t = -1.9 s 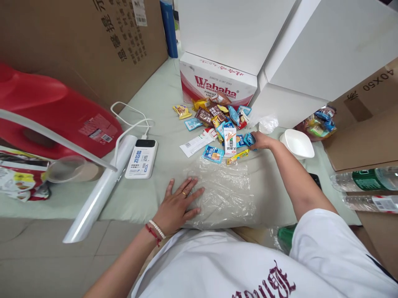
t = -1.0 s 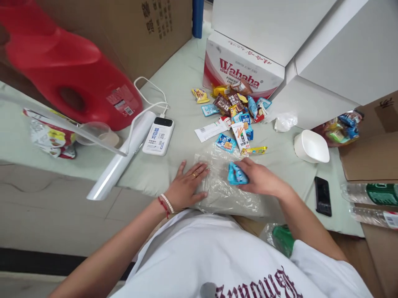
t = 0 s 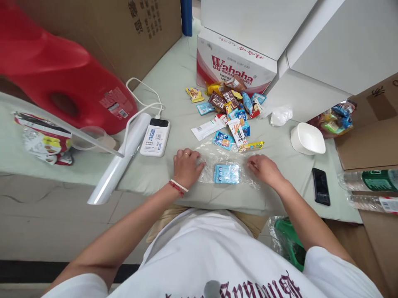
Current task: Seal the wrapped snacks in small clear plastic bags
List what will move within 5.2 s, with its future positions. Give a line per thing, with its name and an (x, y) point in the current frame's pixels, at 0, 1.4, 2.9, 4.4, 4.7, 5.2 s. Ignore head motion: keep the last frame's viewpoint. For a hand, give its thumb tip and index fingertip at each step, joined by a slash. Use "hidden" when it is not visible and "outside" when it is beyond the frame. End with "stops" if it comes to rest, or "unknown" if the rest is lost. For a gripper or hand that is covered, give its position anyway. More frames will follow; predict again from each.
light blue snack packet: (226, 174) (232, 173) (297, 135) stops
clear plastic sheet: (226, 167) (237, 172) (297, 135) stops
clear plastic sheet: hidden hidden hidden (240, 172) (235, 175) (230, 179)
left hand: (203, 162)/(199, 158) (231, 177)/(235, 179) (195, 184)/(199, 176) (226, 165)/(223, 172) (238, 179)/(231, 175) (210, 161)/(206, 163)
right hand: (247, 163)/(246, 163) (241, 182)/(234, 178) (303, 126)/(303, 131) (246, 164)/(246, 167) (239, 167)/(240, 168) (245, 174)/(243, 172)

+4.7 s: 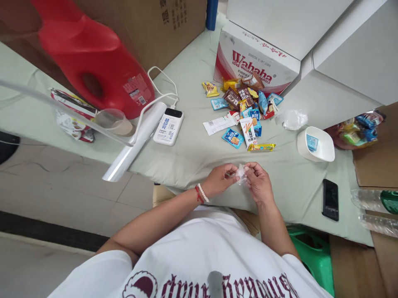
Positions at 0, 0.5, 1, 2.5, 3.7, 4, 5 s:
clear plastic sheet: (241, 174) (237, 176) (257, 171) (245, 158) (227, 164) (233, 171) (238, 176)
left hand: (244, 178)/(237, 173) (218, 156)/(214, 158) (238, 160)/(232, 165) (211, 150)/(205, 153) (214, 157)/(210, 160) (223, 164)/(218, 170) (214, 164)/(214, 149)
right hand: (246, 166)/(247, 167) (251, 174)/(249, 172) (266, 170)/(263, 163) (265, 158)/(263, 161) (260, 190)/(258, 189) (235, 168)/(238, 162) (272, 184)/(271, 180)

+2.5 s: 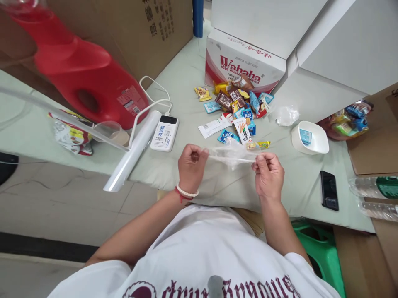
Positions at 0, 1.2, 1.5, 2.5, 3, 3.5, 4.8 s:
clear plastic sheet: (232, 156) (221, 164) (227, 170) (234, 174) (226, 176) stops
white biscuit stick packet: (243, 131) (243, 131) (243, 131) (243, 131) (241, 126) (206, 129) (221, 162)
left hand: (207, 152)/(202, 156) (211, 159)/(208, 162) (221, 164)/(216, 171) (213, 165)/(212, 151) (212, 175)/(214, 160) (212, 175)/(213, 160) (211, 173)/(208, 156)
right hand: (259, 155)/(258, 158) (259, 187)/(257, 186) (232, 167)/(236, 161) (270, 181)/(270, 176) (238, 134)/(247, 129) (216, 132)/(207, 122) (228, 172)/(227, 161)

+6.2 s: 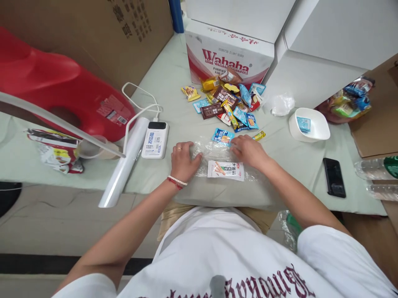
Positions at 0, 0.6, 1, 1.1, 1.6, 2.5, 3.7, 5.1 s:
clear plastic sheet: (223, 162) (220, 168) (231, 169) (232, 169) (238, 170) (230, 164) (311, 127) (309, 129)
white biscuit stick packet: (226, 170) (226, 170) (220, 168) (221, 168) (233, 170) (229, 162) (311, 127) (309, 129)
left hand: (200, 154)/(194, 145) (202, 157)/(201, 156) (202, 157)/(200, 160) (211, 160)/(211, 162) (223, 165)/(226, 165) (243, 186)/(246, 177) (192, 187)/(194, 182) (218, 161)/(219, 165)
right hand: (234, 149)/(232, 145) (227, 155)/(224, 157) (230, 178)/(217, 171) (229, 178)/(218, 172) (252, 167)/(253, 165) (244, 171)/(235, 163) (318, 108)/(319, 109) (263, 146)/(268, 139)

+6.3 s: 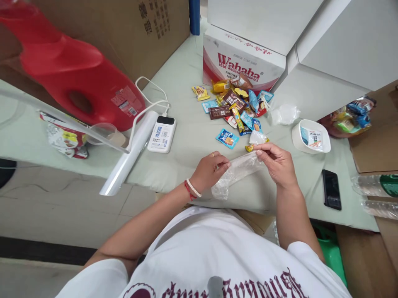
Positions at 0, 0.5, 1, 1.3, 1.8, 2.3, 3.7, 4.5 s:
clear plastic sheet: (236, 171) (234, 173) (236, 176) (224, 165) (224, 166) (227, 167) (225, 178) (225, 178)
blue cracker packet: (227, 139) (227, 139) (227, 139) (227, 139) (227, 139) (227, 139) hidden (251, 129)
left hand: (230, 164)/(230, 168) (228, 158)/(229, 163) (230, 163)/(227, 167) (204, 149)/(199, 154) (198, 143)/(197, 147) (209, 151)/(205, 143) (203, 180)/(210, 171) (203, 179)/(207, 165)
right hand: (256, 150)/(253, 147) (237, 160)/(236, 164) (229, 165)/(231, 169) (249, 159)/(250, 162) (254, 153)/(251, 155) (247, 166)/(250, 162) (245, 124)/(251, 120) (262, 124)/(266, 122)

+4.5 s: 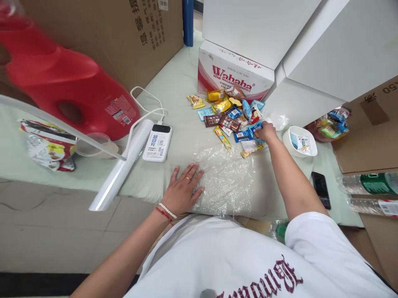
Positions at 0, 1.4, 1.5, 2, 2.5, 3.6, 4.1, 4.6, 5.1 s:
clear plastic sheet: (225, 180) (225, 180) (225, 180) (222, 180) (222, 173) (220, 165) (214, 169) (224, 173) (227, 172)
blue cracker packet: (245, 135) (217, 173) (217, 172) (223, 174) (223, 174) (226, 173) (223, 175) (219, 172) (225, 171)
left hand: (201, 187)/(204, 172) (199, 187)/(200, 169) (195, 189)/(201, 173) (188, 194)/(190, 196) (203, 186)/(203, 157) (213, 174)/(221, 167) (213, 174)/(219, 170) (205, 155)/(199, 152) (224, 172)/(226, 175)
right hand: (255, 131)/(259, 128) (216, 174)/(216, 167) (218, 172)/(218, 160) (243, 210)/(236, 209) (244, 167)/(245, 168) (224, 146)/(225, 146) (226, 174)/(219, 171) (227, 183)/(213, 177) (228, 185)/(220, 185)

